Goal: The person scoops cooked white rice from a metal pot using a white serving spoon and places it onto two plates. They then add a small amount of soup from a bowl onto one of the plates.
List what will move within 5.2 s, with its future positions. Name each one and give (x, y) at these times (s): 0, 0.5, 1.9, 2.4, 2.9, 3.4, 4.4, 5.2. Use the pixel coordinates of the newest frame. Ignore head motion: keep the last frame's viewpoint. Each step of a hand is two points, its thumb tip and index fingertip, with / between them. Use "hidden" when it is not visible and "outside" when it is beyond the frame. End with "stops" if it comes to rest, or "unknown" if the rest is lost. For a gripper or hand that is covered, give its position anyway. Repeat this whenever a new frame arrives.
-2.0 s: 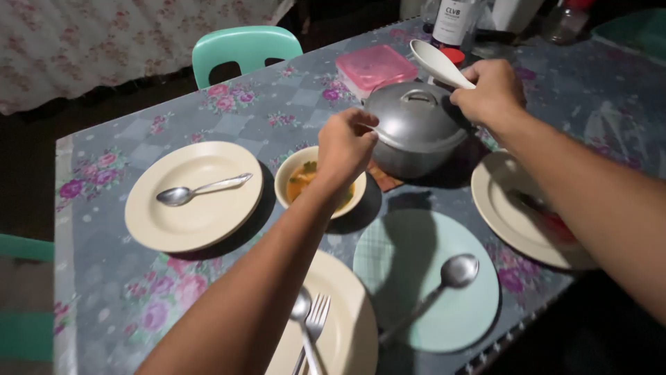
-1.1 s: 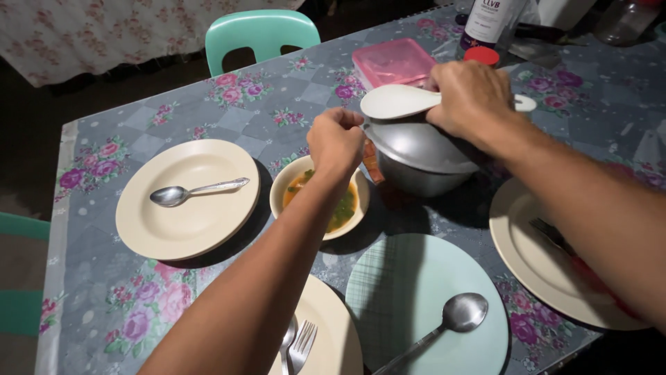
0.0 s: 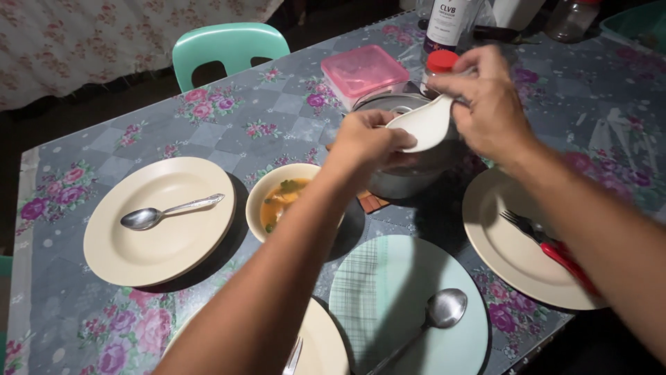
white serving spoon: (432, 120) (454, 144) (447, 121) (442, 143) (421, 147) (412, 131) (429, 148) (428, 137)
left hand: (413, 133)/(411, 123) (453, 153)/(437, 160) (389, 151)/(390, 148) (392, 163)/(388, 150) (354, 154)/(344, 121) (349, 173)/(346, 156) (348, 175)/(352, 167) (353, 172)/(359, 161)
right hand: (451, 103)/(432, 87) (463, 152)/(455, 139) (459, 133)/(451, 125) (444, 154)/(462, 138) (436, 155)/(437, 152) (441, 144)/(436, 141) (452, 155)/(443, 145) (451, 148)/(436, 137)

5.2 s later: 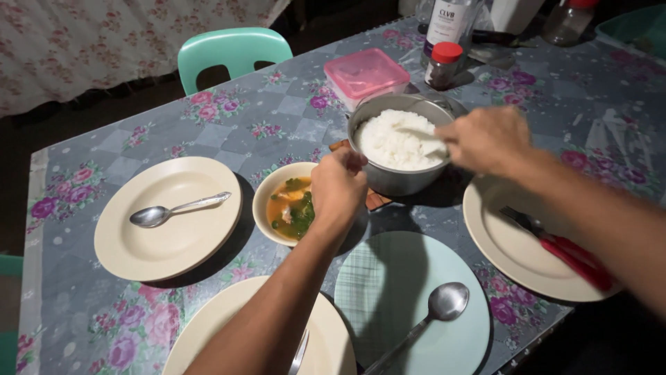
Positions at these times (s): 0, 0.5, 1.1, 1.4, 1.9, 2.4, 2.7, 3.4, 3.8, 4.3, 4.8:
white serving spoon: (429, 138) (406, 128) (438, 140) (445, 129) (439, 163) (426, 164) (440, 158) (494, 169) (560, 243) (572, 252) (585, 244)
left hand: (356, 171)/(362, 161) (343, 170)/(348, 160) (355, 175)/(358, 165) (358, 180)/(364, 168) (362, 183)/(368, 172) (363, 185)/(368, 173) (359, 185)/(365, 171) (388, 205)/(395, 191) (450, 223)/(463, 214) (470, 248)/(477, 228) (472, 237)/(471, 233)
right hand: (452, 148)/(437, 137) (429, 141)/(418, 134) (464, 152)/(450, 145) (463, 141)/(462, 144) (452, 159)/(441, 155) (435, 159)/(438, 161) (450, 152)/(463, 153) (508, 175)/(509, 180) (586, 270)/(577, 241) (602, 287)/(578, 259) (624, 287)/(604, 263)

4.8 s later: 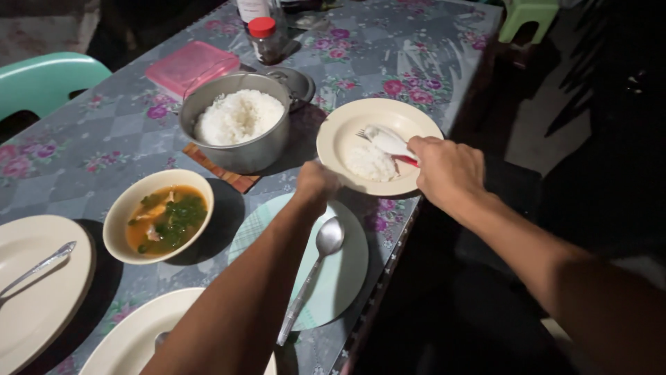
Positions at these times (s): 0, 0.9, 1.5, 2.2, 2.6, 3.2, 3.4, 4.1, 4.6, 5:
white serving spoon: (398, 146) (381, 96) (250, 101) (246, 107) (246, 115) (254, 125) (256, 109) (105, 140) (86, 197) (109, 143)
cream plate: (380, 146) (347, 172) (164, 243) (109, 221) (115, 221) (108, 221) (105, 218) (96, 218) stops
red-handled spoon: (387, 156) (381, 166) (221, 223) (161, 203) (167, 204) (161, 204) (157, 200) (164, 195) (157, 199) (163, 196)
red-handled fork: (401, 157) (361, 177) (175, 250) (119, 221) (126, 220) (120, 221) (116, 217) (124, 219) (120, 234) (120, 230)
left hand: (339, 181)/(338, 178) (281, 202)/(282, 187) (93, 285)/(109, 268) (45, 278)/(59, 263) (49, 268)/(63, 254) (43, 265)/(59, 252) (42, 265)/(54, 252) (33, 269)/(50, 258) (39, 276)/(47, 261) (38, 271)/(50, 257)
right hand: (430, 165)/(414, 154) (412, 122)/(406, 102) (283, 119)/(275, 98) (269, 106)/(254, 102) (267, 115)/(253, 108) (258, 111)/(252, 111) (267, 100)/(261, 97) (156, 141)/(125, 137) (129, 182)/(109, 182) (158, 135)/(137, 137)

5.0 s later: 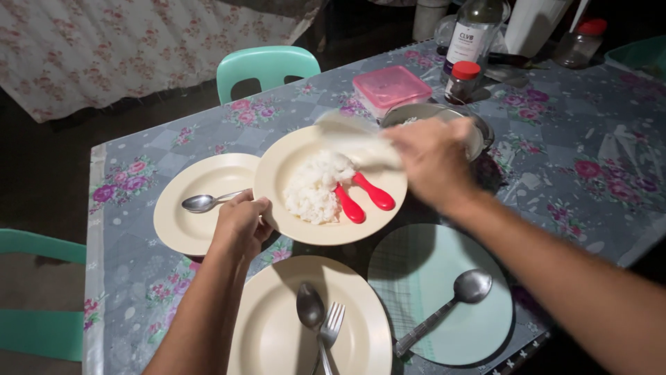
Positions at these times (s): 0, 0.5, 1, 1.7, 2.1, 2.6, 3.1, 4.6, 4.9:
white serving spoon: (366, 138) (444, 129) (428, 150) (436, 157) (395, 139) (327, 154) (345, 161) (381, 166) (381, 166)
cream plate: (330, 184) (334, 187) (334, 189) (337, 194) (331, 194) (310, 187) (322, 180) (327, 184) (330, 183)
red-handled spoon: (371, 190) (372, 192) (373, 195) (377, 203) (371, 202) (355, 191) (370, 183) (383, 153) (399, 141)
red-handled fork: (348, 202) (351, 204) (351, 207) (353, 213) (348, 213) (332, 205) (346, 198) (352, 200) (354, 202)
left hand: (265, 199)/(271, 192) (269, 199)/(275, 191) (269, 200)/(273, 193) (271, 202)/(276, 195) (267, 207)/(270, 198) (245, 206)/(251, 198) (256, 199)/(259, 190) (263, 208)/(265, 196) (262, 208)/(265, 196)
right hand: (401, 146)/(386, 141) (469, 140)/(456, 133) (439, 153)/(430, 142) (453, 157)/(442, 147) (420, 154)/(410, 138) (377, 173)/(353, 160) (378, 160)/(362, 158) (411, 161)/(415, 160) (426, 155)/(430, 150)

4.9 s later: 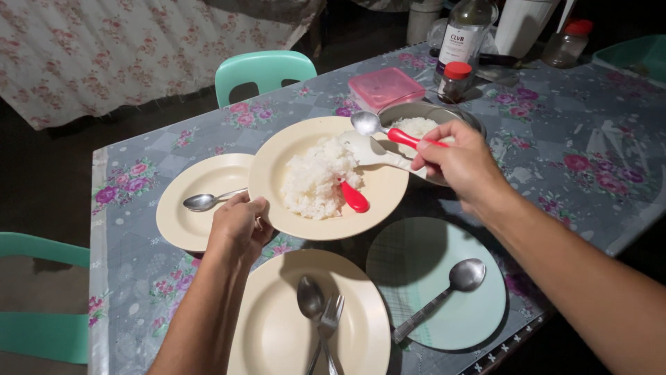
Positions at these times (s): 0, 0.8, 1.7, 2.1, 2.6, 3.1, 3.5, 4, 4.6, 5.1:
white serving spoon: (383, 156) (383, 152) (349, 157) (353, 152) (454, 132) (445, 147) (435, 158) (444, 160) (380, 127) (479, 142)
cream plate: (329, 178) (327, 176) (319, 172) (322, 170) (324, 181) (329, 186) (332, 186) (333, 183) (321, 170) (432, 176)
red-handled spoon: (395, 134) (368, 177) (344, 200) (344, 189) (345, 193) (350, 198) (352, 198) (354, 195) (341, 184) (442, 197)
red-handled fork: (353, 196) (351, 193) (354, 191) (357, 192) (357, 201) (362, 207) (364, 207) (366, 204) (355, 188) (461, 203)
left hand: (264, 202)/(266, 191) (265, 201)/(266, 192) (258, 198)/(261, 191) (260, 196)/(259, 185) (266, 204)/(266, 194) (271, 205)/(274, 197) (273, 204)/(276, 196) (275, 201)/(279, 193) (262, 198)/(263, 186) (355, 182)/(361, 172)
right hand: (421, 147)/(426, 142) (403, 162)/(413, 145) (396, 157)/(377, 153) (395, 148)/(386, 146) (479, 143)/(472, 133) (477, 152)/(462, 146) (459, 162)/(449, 155) (463, 163)/(451, 158) (412, 142)/(400, 127) (530, 165)/(508, 155)

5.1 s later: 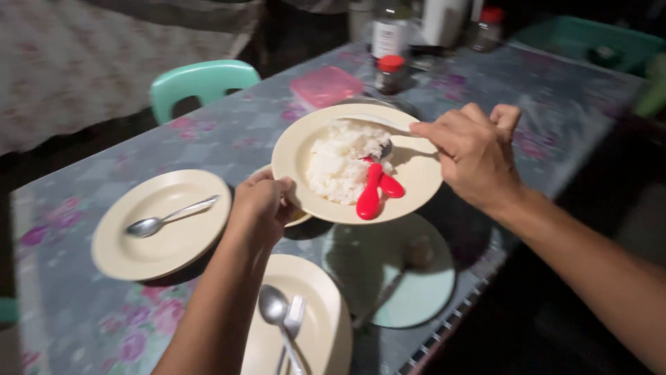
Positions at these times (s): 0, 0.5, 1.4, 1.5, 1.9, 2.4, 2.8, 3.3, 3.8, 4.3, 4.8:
white serving spoon: (387, 125) (510, 169) (516, 165) (499, 172) (439, 172) (421, 178) (424, 175) (447, 164) (431, 170) (423, 165) (426, 160)
cream plate: (358, 164) (469, 191) (469, 184) stops
red-handled spoon: (374, 182) (480, 214) (491, 195) (489, 196) (479, 200) (490, 190) (512, 168) (500, 173) (493, 183) (486, 192) (478, 189)
red-handled fork: (390, 184) (495, 218) (498, 208) (498, 208) (490, 202) (480, 195) (503, 182) (495, 183) (486, 179) stops
left hand: (287, 182)/(293, 172) (409, 192)/(411, 187) (498, 203)/(494, 205) (498, 193)/(499, 205) (448, 196)/(450, 208) (423, 194)/(417, 202) (431, 190)/(426, 202) (475, 190)/(450, 190) (460, 203)/(431, 193) (448, 199)/(426, 191) (431, 198)/(423, 186)
right hand: (436, 140)/(417, 134) (547, 186)/(529, 176) (537, 192)/(537, 176) (520, 200)/(518, 186) (481, 203)/(491, 196) (478, 202)/(499, 211) (522, 184)/(524, 185) (498, 193)/(493, 199) (500, 202)/(502, 204) (500, 209)/(506, 215) (494, 200)/(496, 204)

